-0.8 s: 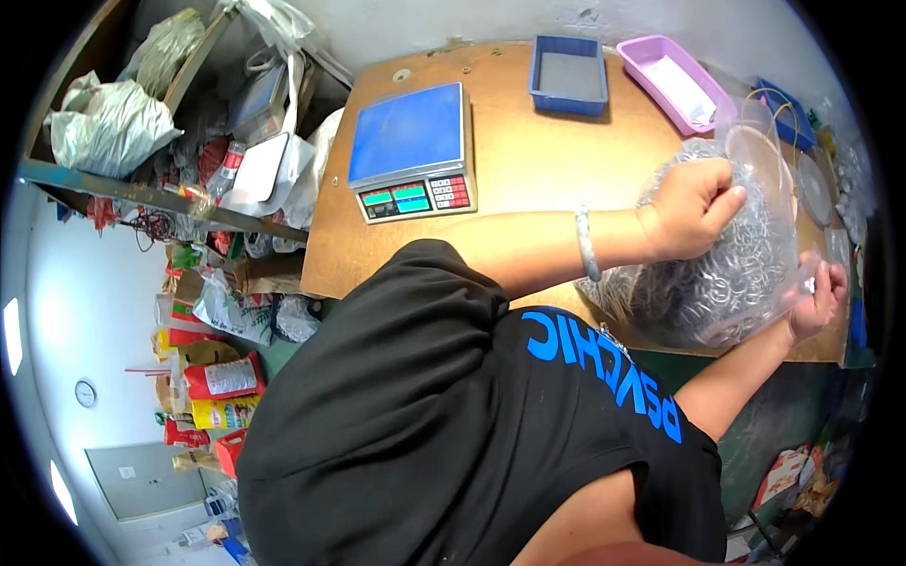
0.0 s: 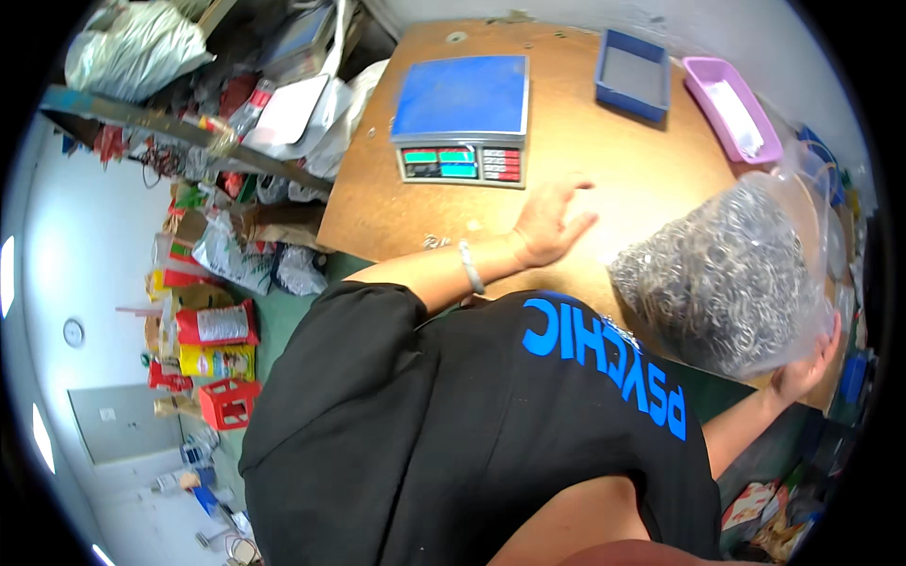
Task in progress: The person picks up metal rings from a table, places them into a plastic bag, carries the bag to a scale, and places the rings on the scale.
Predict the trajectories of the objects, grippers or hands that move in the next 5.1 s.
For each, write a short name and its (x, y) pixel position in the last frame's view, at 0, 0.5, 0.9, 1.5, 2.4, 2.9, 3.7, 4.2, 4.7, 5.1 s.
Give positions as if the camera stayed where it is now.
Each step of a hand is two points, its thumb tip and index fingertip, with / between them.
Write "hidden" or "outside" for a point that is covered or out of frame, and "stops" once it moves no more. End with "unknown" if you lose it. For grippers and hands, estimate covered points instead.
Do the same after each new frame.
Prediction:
clear plastic bag of metal rings: (722, 276) (697, 271) stops
bunch of metal rings: hidden (405, 126) (406, 129) (409, 134) (401, 230) (399, 217) (439, 189) (469, 219) (477, 245) (495, 274)
small cluster of metal rings: (436, 242) (436, 242) (436, 242) (436, 242) (455, 231) hidden hidden hidden hidden hidden
left hand: (590, 216)/(588, 184) (399, 153)/(376, 128) (429, 137)/(433, 115) (418, 138)/(412, 131) (405, 214)/(424, 222) (418, 197)/(435, 204) (412, 147)/(417, 142) (432, 115)/(451, 126) (435, 112)/(450, 129) (432, 116)/(447, 135)
right hand: (821, 336)/(831, 314) (819, 382)/(823, 374) (789, 467)/(787, 474) (672, 365)/(699, 354) (455, 239)/(459, 234) (401, 236)/(394, 213) (466, 158)/(439, 170) (502, 194)/(470, 198) (517, 222)/(482, 221) (538, 257)/(501, 249)

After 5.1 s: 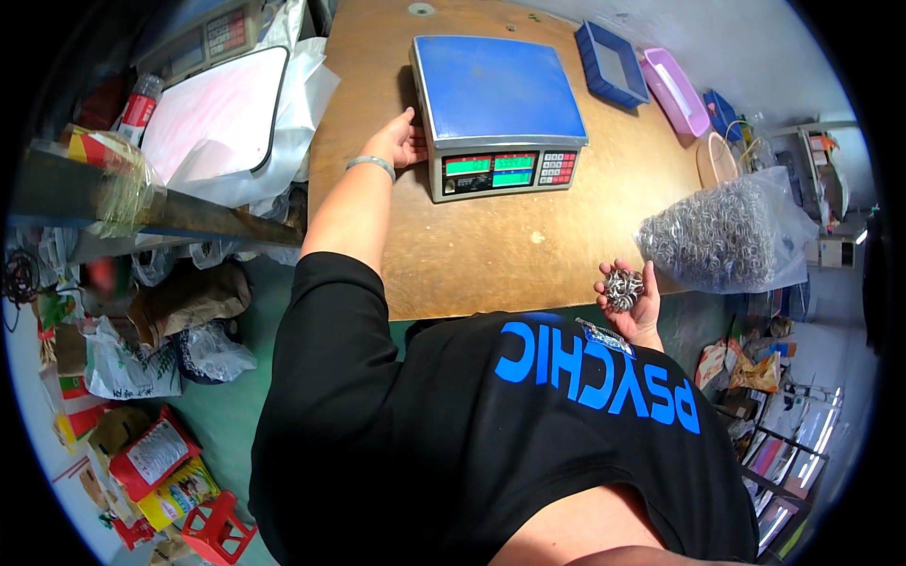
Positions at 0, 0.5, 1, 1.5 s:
bunch of metal rings: (623, 287) (630, 298) (639, 289) (645, 293)
left hand: (411, 107)/(435, 131) (410, 100)/(426, 113) (417, 90)/(432, 113) (417, 83)/(421, 110)
right hand: (650, 262)/(619, 263) (655, 275)/(627, 273) (664, 261)/(633, 263) (671, 269)/(642, 268)

